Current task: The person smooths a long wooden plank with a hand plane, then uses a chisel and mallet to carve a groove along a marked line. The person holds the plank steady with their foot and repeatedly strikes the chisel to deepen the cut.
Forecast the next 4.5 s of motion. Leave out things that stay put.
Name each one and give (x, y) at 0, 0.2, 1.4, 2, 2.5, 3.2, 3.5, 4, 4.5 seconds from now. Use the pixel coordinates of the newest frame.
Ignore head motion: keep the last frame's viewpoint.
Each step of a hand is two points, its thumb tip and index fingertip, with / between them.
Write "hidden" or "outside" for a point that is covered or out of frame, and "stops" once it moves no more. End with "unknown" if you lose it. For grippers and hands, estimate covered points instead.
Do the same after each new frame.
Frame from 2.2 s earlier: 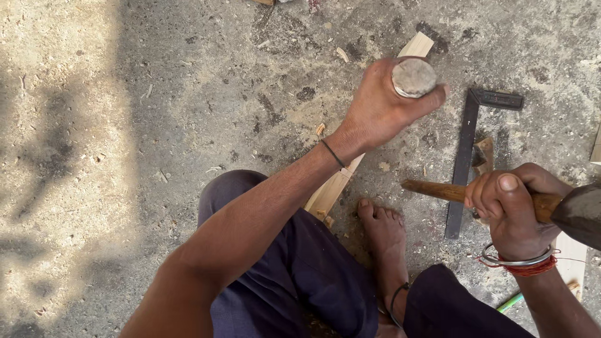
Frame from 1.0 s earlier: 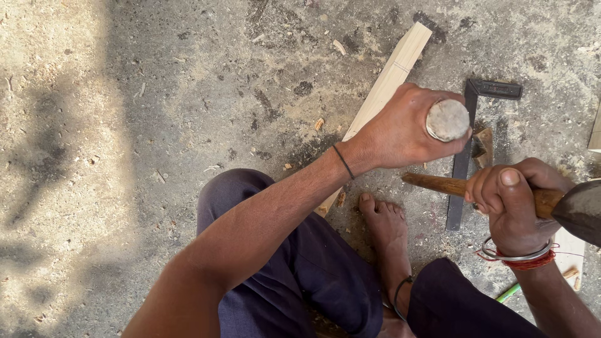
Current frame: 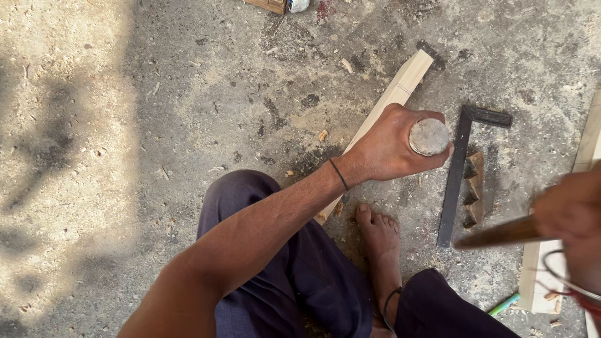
chisel with round-topped handle: (428, 137) (416, 146) (393, 138) (421, 106) (435, 107) (413, 107) (413, 106) (413, 110) (416, 120)
wooden-handled adze hammer: (545, 226) (537, 156) (472, 167) (519, 207) (504, 197) (501, 206) (504, 212) (512, 214) (511, 207)
left hand: (446, 154)/(446, 135) (434, 165)/(436, 145) (409, 157)/(407, 143) (431, 138)/(408, 145) (443, 124)/(427, 130) (437, 122)/(430, 117) (433, 126)/(424, 114) (437, 127)/(430, 110) (449, 143)/(442, 123)
right hand: (427, 199)/(428, 195) (445, 199)/(445, 185) (441, 185)/(456, 205) (492, 185)/(488, 214) (498, 172)/(496, 201) (492, 175)/(491, 200) (495, 185)/(492, 209) (488, 195)/(488, 220) (476, 188)/(477, 212)

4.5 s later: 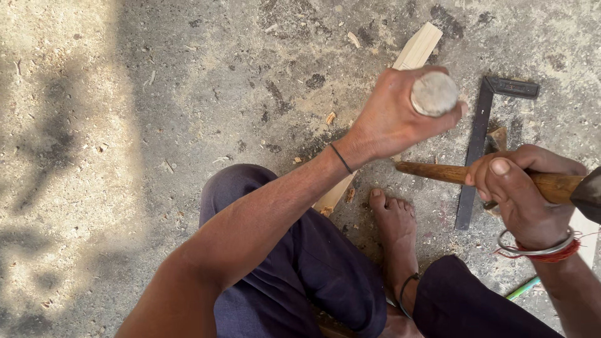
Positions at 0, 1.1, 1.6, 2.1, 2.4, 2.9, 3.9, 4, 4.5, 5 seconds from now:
chisel with round-topped handle: (434, 94) (424, 130) (408, 141) (422, 133) (366, 215) (441, 46) (435, 82) (450, 107) (440, 113) (447, 149)
wooden-handled adze hammer: (543, 186) (509, 145) (498, 154) (525, 138) (563, 183) (562, 197) (542, 200) (542, 198) (548, 192) (555, 186)
left hand: (472, 117)/(463, 95) (453, 160)/(456, 122) (455, 163)/(446, 137) (442, 158)/(444, 130) (405, 226)/(406, 212) (444, 71)/(435, 81) (467, 101)/(450, 100) (482, 133)/(466, 124) (475, 135)/(454, 128) (475, 168)/(458, 156)
right hand: (502, 166)/(503, 193) (494, 155)/(484, 150) (456, 185)/(475, 187) (448, 187)/(456, 179) (491, 184)/(488, 191) (506, 166)/(501, 199) (505, 168)/(501, 195) (504, 167)/(501, 194) (507, 158)/(502, 186) (496, 163)/(491, 180)

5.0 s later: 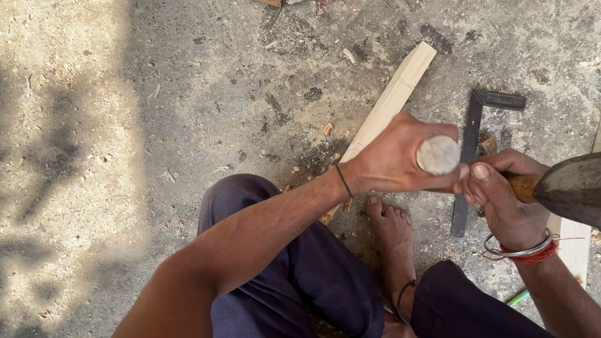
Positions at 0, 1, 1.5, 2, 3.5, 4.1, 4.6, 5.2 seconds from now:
chisel with round-topped handle: (438, 155) (413, 137) (405, 137) (405, 136) (403, 92) (408, 97) (413, 103) (429, 129)
wooden-handled adze hammer: (539, 189) (570, 212) (570, 221) (550, 200) (535, 214) (538, 214) (538, 213) (539, 197)
left hand: (464, 173)/(448, 162) (444, 156)/(431, 146) (430, 155)/(421, 143) (420, 153)/(416, 142) (436, 103)/(418, 111) (441, 111)/(426, 112) (444, 118)/(433, 117) (451, 144)/(443, 133)
right hand: (484, 168)/(480, 185) (519, 179)/(513, 186) (484, 166)/(476, 158) (545, 146)/(524, 187) (507, 191)/(495, 211) (510, 188)/(501, 210) (508, 190)/(498, 213) (498, 184)/(502, 215)

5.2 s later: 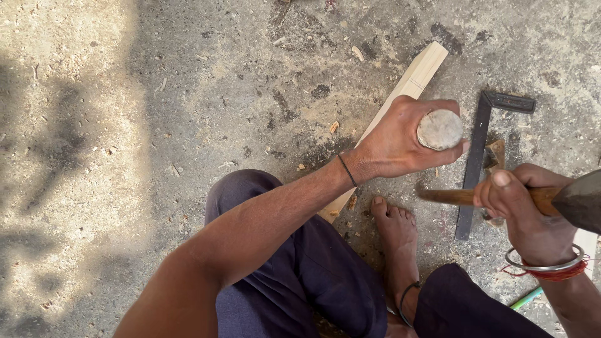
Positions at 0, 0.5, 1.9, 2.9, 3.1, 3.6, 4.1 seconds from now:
chisel with round-topped handle: (439, 130) (427, 142) (428, 137) (415, 163) (458, 70) (459, 94) (431, 79)
wooden-handled adze hammer: (549, 201) (517, 149) (568, 176) (549, 182) (538, 188) (561, 206) (556, 206)
left hand: (462, 145)/(453, 134) (453, 161)/(449, 142) (451, 154)/(440, 143) (449, 167)/(444, 150) (462, 103)/(452, 105) (471, 97)/(457, 100) (440, 97)/(431, 102)
right hand: (507, 186)/(510, 218) (491, 181)/(498, 175) (367, 206)/(385, 213) (478, 177)/(485, 210) (488, 165)/(491, 199) (518, 175)/(513, 209) (525, 173)/(518, 207)

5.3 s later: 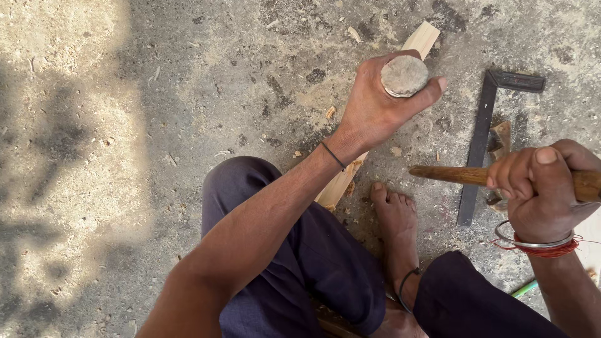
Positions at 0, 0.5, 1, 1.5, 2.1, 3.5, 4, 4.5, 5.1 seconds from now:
chisel with round-topped handle: (404, 76) (403, 75) (408, 82) (406, 81) (416, 111) (385, 123) (384, 102) (380, 98) (398, 124)
wooden-handled adze hammer: (549, 183) (540, 186) (540, 184) (543, 186) (546, 184) (477, 126) (555, 145) (527, 145) (547, 146)
left hand: (445, 86)/(425, 96) (444, 89)/(424, 96) (447, 94)/(430, 99) (445, 94)/(431, 98) (455, 127)/(436, 120) (418, 140)/(418, 117) (426, 110)/(412, 109) (418, 105)/(407, 106) (431, 136)/(418, 131)
right hand: (544, 148)/(535, 181) (546, 153)/(539, 176) (540, 152)/(533, 179) (540, 152)/(533, 180) (532, 149)/(526, 178) (439, 155)/(456, 152) (522, 138)/(523, 171) (498, 142)/(488, 169) (520, 150)/(508, 167)

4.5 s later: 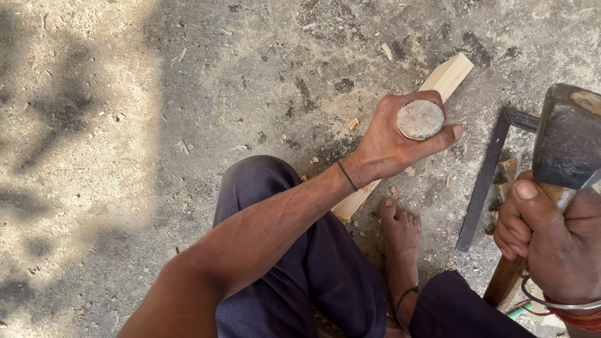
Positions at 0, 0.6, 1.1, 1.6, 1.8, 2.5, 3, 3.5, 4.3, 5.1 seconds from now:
chisel with round-topped handle: (420, 120) (433, 149) (422, 153) (419, 138) (419, 137) (389, 162) hidden hidden (449, 143) (482, 99)
wooden-handled adze hammer: (556, 188) (570, 191) (549, 169) (556, 197) (563, 200) (518, 196) (493, 177) (488, 173) (578, 262) (561, 229)
left hand: (459, 134)/(443, 132) (465, 166)/(452, 158) (455, 170)/(437, 162) (457, 150)/(436, 152) (458, 151)/(441, 147) (417, 180)/(413, 141) (454, 176)/(452, 159) (451, 179)/(457, 157) (464, 167)/(453, 158) (482, 119)/(460, 127)
right hand: (528, 181)/(512, 204) (544, 191)/(527, 204) (499, 187)/(507, 193) (518, 215)/(522, 253) (530, 213)/(534, 256) (477, 214)/(469, 195) (488, 214)/(479, 200) (464, 204)/(468, 190) (470, 199)/(481, 194) (520, 201)/(510, 228)

